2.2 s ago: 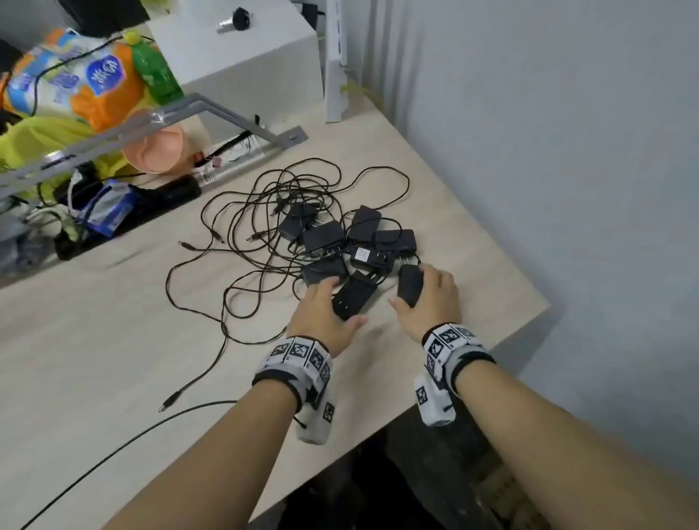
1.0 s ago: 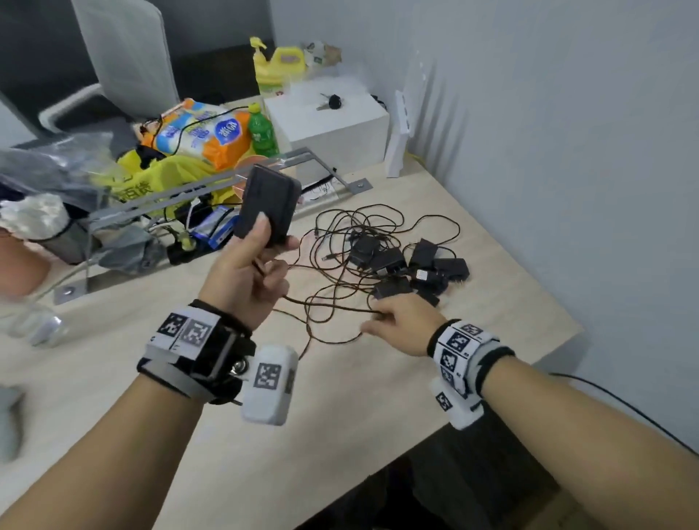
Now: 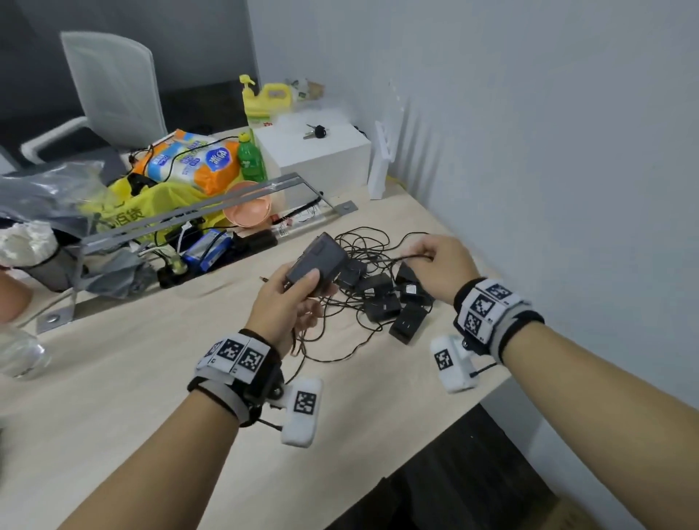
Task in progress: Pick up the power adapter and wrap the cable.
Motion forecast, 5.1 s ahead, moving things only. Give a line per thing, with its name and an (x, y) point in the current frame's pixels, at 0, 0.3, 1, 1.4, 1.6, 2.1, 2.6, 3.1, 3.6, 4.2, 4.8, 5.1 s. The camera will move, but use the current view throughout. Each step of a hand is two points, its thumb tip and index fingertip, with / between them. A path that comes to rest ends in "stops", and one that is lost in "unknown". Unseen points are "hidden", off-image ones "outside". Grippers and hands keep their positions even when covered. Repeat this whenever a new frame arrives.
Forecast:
black power adapter with cable: (317, 262) (330, 270) (336, 296) (363, 330) (341, 285) (357, 331) (355, 295) (357, 328) (364, 324) (338, 312) (352, 317) (335, 290)
left hand: (316, 273)/(318, 265) (323, 269)/(334, 269) (339, 296)/(342, 279) (353, 313)/(360, 316) (337, 290)/(336, 287) (343, 335)/(350, 310) (355, 309)/(334, 298) (351, 338)/(352, 307) (366, 335)/(362, 297) (347, 326)/(346, 295) (358, 335)/(356, 302) (338, 298)/(334, 273)
right hand: (404, 252)/(407, 261) (353, 357)/(354, 313) (359, 295)/(363, 297) (360, 271)/(357, 273) (357, 300)/(351, 311) (354, 308)/(362, 314) (366, 314)/(365, 330) (357, 297)/(370, 301) (379, 316)/(373, 322) (355, 320)/(371, 334) (368, 290)/(370, 300) (350, 340)/(360, 355)

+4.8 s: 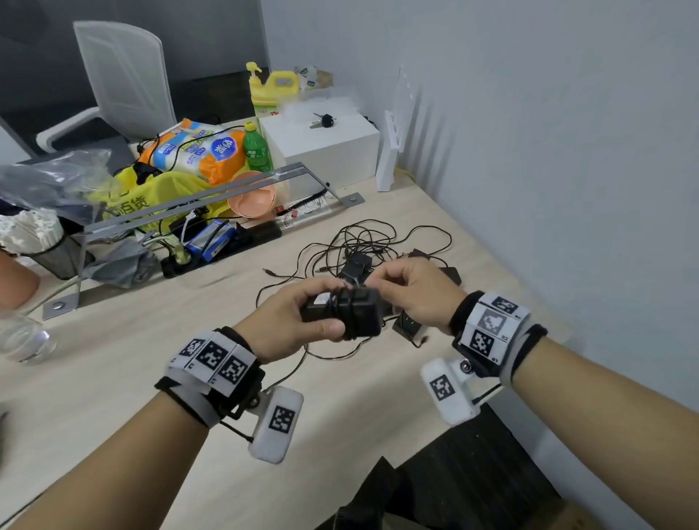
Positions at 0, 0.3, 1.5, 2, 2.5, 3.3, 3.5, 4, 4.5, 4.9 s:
black power adapter with cable: (348, 311) (333, 283) (344, 298) (342, 286) (342, 285) (342, 284) (342, 280) (344, 279) (373, 323) (408, 379)
left hand: (352, 331)/(353, 296) (335, 292)/(332, 266) (349, 314)/(342, 275) (347, 298)/(334, 274) (357, 278)/(357, 278) (347, 276)/(350, 268) (346, 275)/(349, 265) (349, 272)/(351, 260) (387, 336)/(378, 308) (418, 388)/(405, 364)
right hand: (366, 284)/(369, 295) (347, 336)/(358, 352) (365, 305)/(348, 305) (370, 285)/(372, 279) (368, 271)/(372, 285) (370, 279)/(365, 282) (371, 283)/(367, 266) (394, 291)/(386, 284) (381, 309)/(383, 299) (473, 386)/(475, 380)

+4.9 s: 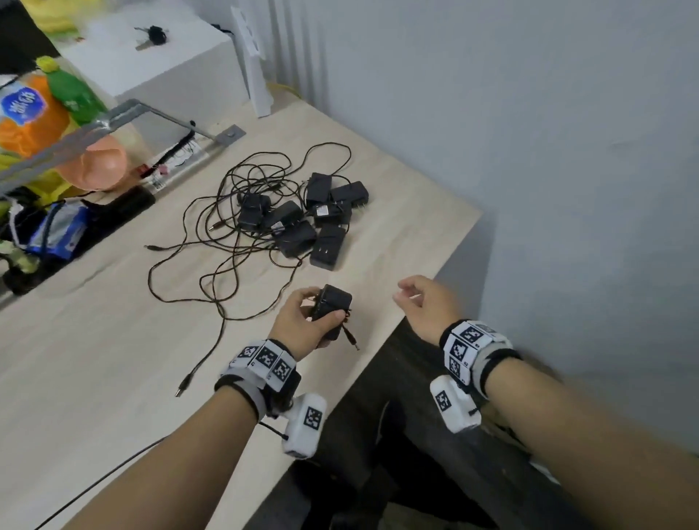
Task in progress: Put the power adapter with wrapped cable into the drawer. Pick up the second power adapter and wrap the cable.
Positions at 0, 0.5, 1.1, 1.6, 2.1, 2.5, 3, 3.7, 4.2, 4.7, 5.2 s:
black power adapter with cable: (331, 309) (384, 290) (383, 292) (391, 293) (405, 305) (414, 318) (447, 299) (444, 267) (442, 270) hidden hidden
white desk drawer: hidden (411, 311) (410, 308) (459, 316) (467, 319) (484, 333) (478, 339) stops
left hand: (341, 315)/(325, 295) (391, 293)/(380, 277) (393, 294)/(382, 278) (400, 296)/(386, 281) (414, 308)/(397, 291) (425, 324)/(410, 306) (470, 296)/(441, 297) (428, 281)/(426, 254) (428, 282)/(425, 254) (377, 281)/(370, 261) (279, 288)/(278, 285)
right hand: (394, 293)/(396, 286) (430, 290)/(434, 280) (431, 289)/(432, 285) (510, 339)/(506, 333) (468, 353)/(472, 349) (496, 372)/(503, 369) (455, 312)/(458, 303) (451, 268)/(449, 260) (456, 265)/(456, 266) (436, 239)/(436, 235) (329, 254)/(328, 241)

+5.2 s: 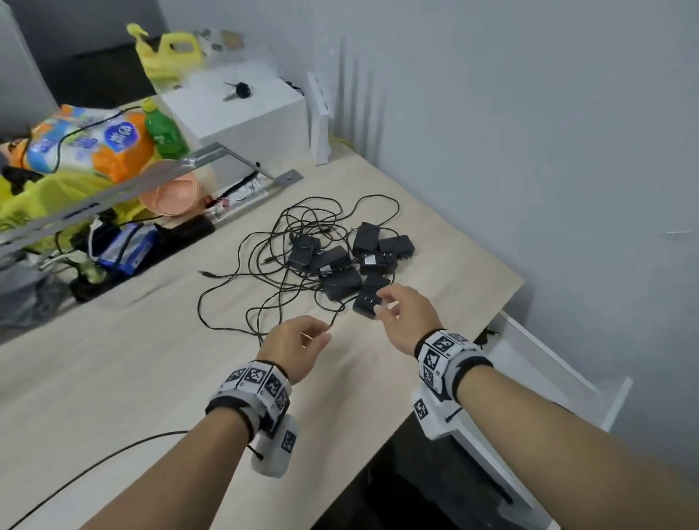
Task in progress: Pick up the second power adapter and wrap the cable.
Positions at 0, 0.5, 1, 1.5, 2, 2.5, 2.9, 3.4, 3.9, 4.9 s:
black power adapter with cable: (396, 247) (394, 245) (383, 250) (389, 211) (376, 246) (362, 250) (289, 227) (260, 245) (238, 292) (282, 212)
left hand: (328, 333)/(327, 329) (355, 289)/(346, 258) (348, 286)/(340, 256) (334, 283)/(328, 257) (275, 235)/(281, 245) (338, 279)/(323, 222) (299, 238)/(305, 249) (268, 253)/(261, 264) (241, 306)/(211, 294) (277, 216)/(293, 231)
right hand: (379, 305)/(379, 293) (402, 250)/(401, 236) (404, 255)/(397, 235) (396, 225)/(394, 194) (391, 263)/(373, 231) (380, 271)/(359, 236) (338, 267)/(338, 225) (371, 268)/(368, 266) (379, 180)/(379, 197) (357, 250)/(370, 262)

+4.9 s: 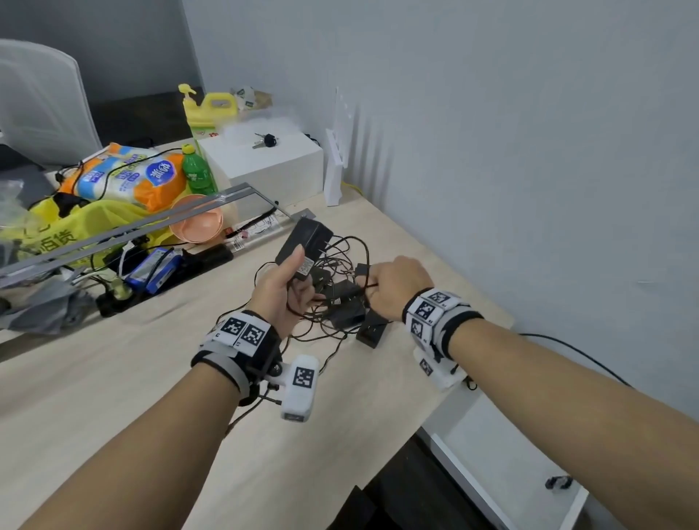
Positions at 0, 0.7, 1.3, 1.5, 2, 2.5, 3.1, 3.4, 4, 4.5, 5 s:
black power adapter with cable: (305, 245) (287, 266) (276, 226) (284, 214) (319, 267) (332, 268) (328, 237) (321, 245) (324, 272) (320, 268) (296, 234)
left hand: (304, 247)/(315, 260) (293, 275)/(289, 271) (272, 231)/(299, 233) (284, 221)/(310, 222) (317, 276)/(324, 255) (332, 286)/(340, 273) (304, 243)/(311, 228) (311, 253)/(305, 241) (315, 270)/(315, 263) (316, 263)/(313, 258) (292, 236)/(287, 232)
right hand: (367, 281)/(377, 292) (400, 307)/(396, 294) (298, 321)/(304, 317) (290, 299)/(293, 287) (330, 250)/(343, 254) (345, 270)/(338, 275) (308, 249)/(330, 287) (316, 265)/(330, 292) (319, 244)/(327, 246) (320, 233)/(328, 243) (316, 257)/(320, 279)

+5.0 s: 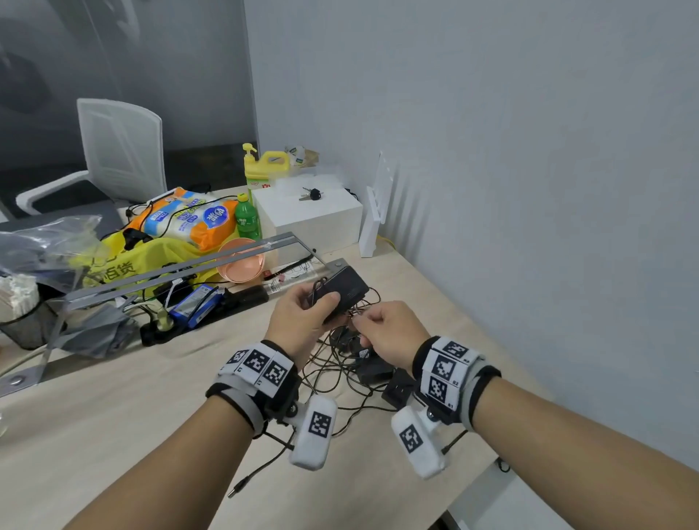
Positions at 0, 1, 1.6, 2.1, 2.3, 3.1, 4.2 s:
black power adapter with cable: (340, 291) (355, 319) (335, 292) (338, 327) (350, 329) (340, 303) (352, 327)
left hand: (336, 293)/(330, 288) (362, 324)/(359, 307) (346, 298)/(326, 283) (350, 346)/(348, 312) (355, 347)/(355, 317) (349, 313)/(340, 297) (360, 334)/(363, 311)
right hand: (356, 314)/(358, 338) (367, 284)/(375, 297) (360, 314)/(352, 334) (346, 325)/(358, 326) (354, 297)/(365, 299) (367, 329)/(368, 342) (362, 326)/(354, 326)

